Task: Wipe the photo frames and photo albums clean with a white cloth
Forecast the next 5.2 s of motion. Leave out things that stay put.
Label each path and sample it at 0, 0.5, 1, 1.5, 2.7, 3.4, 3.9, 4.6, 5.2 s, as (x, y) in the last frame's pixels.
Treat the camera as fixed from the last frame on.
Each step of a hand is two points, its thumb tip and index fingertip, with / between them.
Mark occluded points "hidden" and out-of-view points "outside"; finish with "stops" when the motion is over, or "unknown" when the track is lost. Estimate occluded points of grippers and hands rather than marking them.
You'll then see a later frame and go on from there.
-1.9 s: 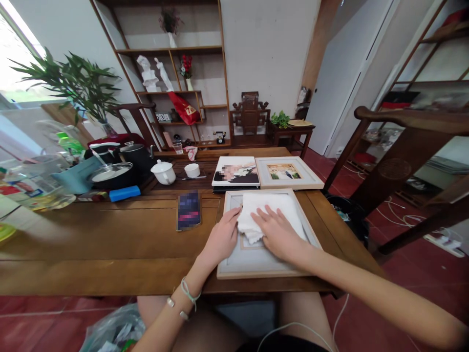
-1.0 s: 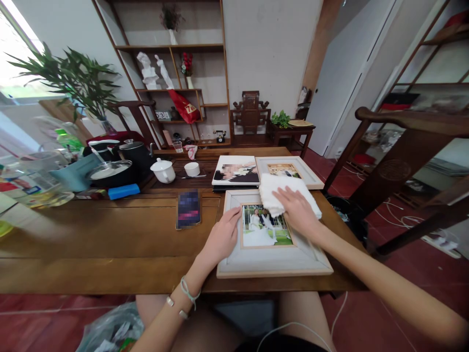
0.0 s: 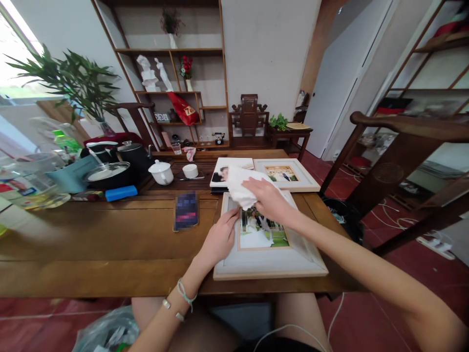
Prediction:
white cloth: (248, 186) (266, 196) (289, 216) (279, 214) (289, 205) (280, 241) (272, 200) (264, 241) (259, 265)
right hand: (259, 198)/(241, 189) (271, 208)/(253, 203) (290, 234)/(270, 224) (286, 231)/(264, 212) (293, 222)/(275, 205) (286, 262)/(262, 237) (271, 216)/(259, 202) (256, 258)/(251, 236) (257, 286)/(244, 259)

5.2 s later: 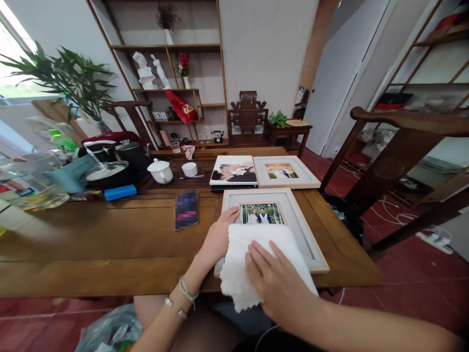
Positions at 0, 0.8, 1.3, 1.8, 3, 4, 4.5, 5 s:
white cloth: (260, 262) (237, 193) (282, 202) (271, 262) (287, 236) (264, 225) (267, 274) (244, 229)
left hand: (237, 228)/(243, 211) (233, 222)/(242, 214) (233, 222)/(241, 212) (234, 223)/(241, 212) (233, 223)/(242, 212) (225, 215)/(233, 205) (221, 212)/(220, 205) (219, 211)/(228, 214)
right hand: (258, 283)/(245, 256) (252, 202)/(231, 194) (290, 215)/(270, 205) (279, 281)/(257, 254) (295, 254)/(266, 239) (266, 249)/(252, 226) (298, 292)/(253, 279) (256, 242)/(235, 238)

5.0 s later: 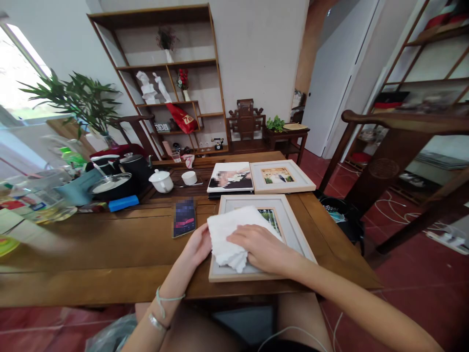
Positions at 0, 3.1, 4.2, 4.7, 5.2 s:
white cloth: (239, 235) (333, 254) stops
wooden frame with green garden wedding photo: (257, 231) (364, 150) (283, 177) (277, 173) (276, 173)
wooden frame with golden arch wedding photo: (278, 176) (241, 142) hidden hidden hidden
left hand: (214, 218)/(223, 220) (213, 156)/(209, 148) unknown
right hand: (248, 247)/(228, 244) (423, 175)/(417, 170) (310, 182)/(314, 181) (300, 176)/(301, 177) (300, 179)/(299, 179)

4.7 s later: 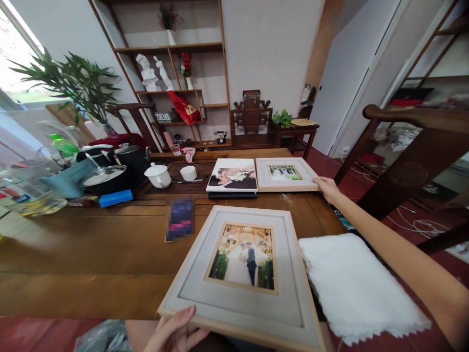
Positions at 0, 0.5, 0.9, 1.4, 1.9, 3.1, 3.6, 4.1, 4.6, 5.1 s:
white cloth: (358, 284) (358, 284) (358, 284) (358, 284) (358, 284) (309, 252) (311, 252) (288, 208) (280, 193) (282, 208)
wooden frame with golden arch wedding photo: hidden hidden (251, 248) (255, 253) (254, 265) stops
right hand: (311, 178)/(311, 179) (311, 181)/(309, 180) (313, 183)/(311, 183) (313, 179)/(313, 177) (370, 327)/(345, 265) (329, 281)/(300, 249) (329, 279)/(301, 248) (299, 230)/(277, 210) (288, 212)/(274, 195) (276, 224)/(264, 204)

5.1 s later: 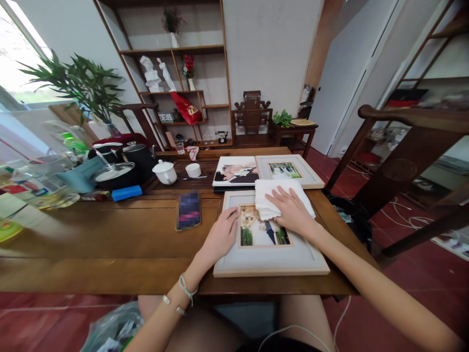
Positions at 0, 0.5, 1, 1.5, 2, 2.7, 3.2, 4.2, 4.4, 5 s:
white cloth: (282, 198) (286, 222) (287, 240) (285, 196) (284, 268) (285, 203) (288, 245) (281, 245) (296, 213) (250, 267)
right hand: (277, 214)/(266, 196) (287, 243)/(269, 224) (299, 261)/(269, 235) (283, 211)/(270, 195) (303, 294)/(265, 259) (284, 219)/(268, 202) (300, 266)/(270, 242) (293, 267)/(268, 241) (306, 235)/(285, 215) (232, 277)/(226, 250)

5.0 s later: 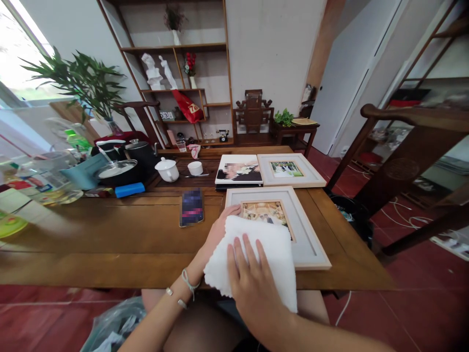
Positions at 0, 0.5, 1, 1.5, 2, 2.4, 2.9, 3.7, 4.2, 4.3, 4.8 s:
white cloth: (254, 261) (321, 223) (300, 214) (302, 231) (286, 258) (292, 225) (276, 193) (282, 196) (268, 228) (267, 248) (268, 209)
right hand: (235, 271)/(230, 245) (321, 236)/(297, 217) (294, 233)/(280, 217) (313, 247)/(286, 224) (298, 287)/(271, 247) (303, 243)/(280, 220) (274, 208)/(261, 191) (282, 211)/(268, 192) (267, 246)/(253, 229) (271, 266)/(252, 246) (269, 227)/(254, 208)

